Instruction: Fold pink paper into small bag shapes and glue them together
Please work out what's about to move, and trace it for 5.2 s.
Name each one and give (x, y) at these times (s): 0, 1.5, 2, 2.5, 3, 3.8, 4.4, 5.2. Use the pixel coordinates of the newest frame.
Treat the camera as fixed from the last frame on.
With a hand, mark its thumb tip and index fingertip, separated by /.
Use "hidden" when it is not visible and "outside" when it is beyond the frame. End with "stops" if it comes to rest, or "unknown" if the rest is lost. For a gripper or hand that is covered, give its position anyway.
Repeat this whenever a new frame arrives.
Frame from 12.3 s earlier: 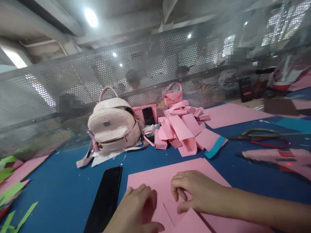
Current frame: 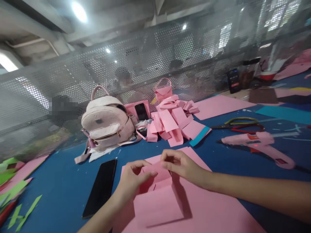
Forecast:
partly folded pink paper bag: (157, 197) (152, 185) (152, 184) (152, 187) (154, 187) (153, 188) (152, 188) (152, 185)
left hand: (159, 171)/(154, 170) (149, 166)/(149, 167) (148, 164)/(145, 161) (152, 167)/(155, 167) (155, 175)/(162, 178) (151, 176)/(152, 169) (155, 174)/(158, 174) (150, 166)/(152, 167)
right hand: (159, 165)/(167, 168) (160, 167)/(158, 165) (160, 168)/(158, 166) (160, 169)/(158, 166) (159, 174)/(157, 169) (154, 177)/(153, 172) (152, 169)/(156, 169) (154, 168)/(154, 161)

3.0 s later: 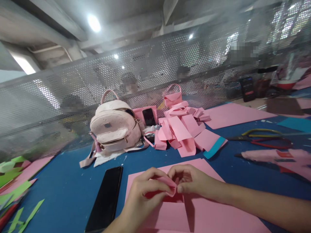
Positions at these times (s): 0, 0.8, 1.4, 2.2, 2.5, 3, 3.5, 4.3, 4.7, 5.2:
partly folded pink paper bag: (168, 207) (167, 209) (166, 208) (165, 204) (164, 200) stops
left hand: (169, 191)/(177, 196) (163, 192)/(165, 184) (168, 190)/(172, 192) (162, 180)/(164, 182) (160, 177)/(158, 173) (160, 180)/(164, 183) (159, 179)/(165, 181) (160, 179)/(160, 183) (159, 179)/(162, 184) (159, 179)/(158, 188)
right hand: (174, 191)/(169, 184) (169, 195)/(166, 187) (166, 185)/(168, 183) (167, 183)/(166, 175) (171, 177)/(170, 174) (170, 177)/(168, 176) (171, 178)/(165, 176) (173, 178)/(167, 177) (173, 177)/(171, 180) (172, 174)/(171, 178)

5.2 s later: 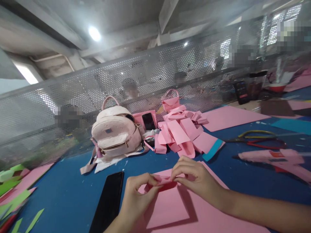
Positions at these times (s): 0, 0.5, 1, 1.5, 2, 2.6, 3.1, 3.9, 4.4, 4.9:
partly folded pink paper bag: (167, 202) (171, 206) (169, 208) (168, 204) (169, 204) (168, 208) (170, 209) (167, 211) (165, 210) (164, 209)
left hand: (160, 183)/(159, 191) (165, 184)/(163, 195) (164, 186)/(165, 196) (163, 182)/(160, 189) (163, 182)/(160, 178) (161, 179)/(170, 185) (162, 182)/(173, 185) (162, 181)/(164, 188) (162, 184)/(166, 189) (158, 181)/(162, 183)
right hand: (172, 177)/(172, 182) (171, 183)/(166, 183) (168, 185)/(168, 188) (170, 179)/(171, 182) (170, 180)/(170, 184) (167, 183)/(167, 184) (170, 184)/(169, 185) (169, 184)/(170, 187) (168, 182)/(169, 186) (167, 183)/(167, 185)

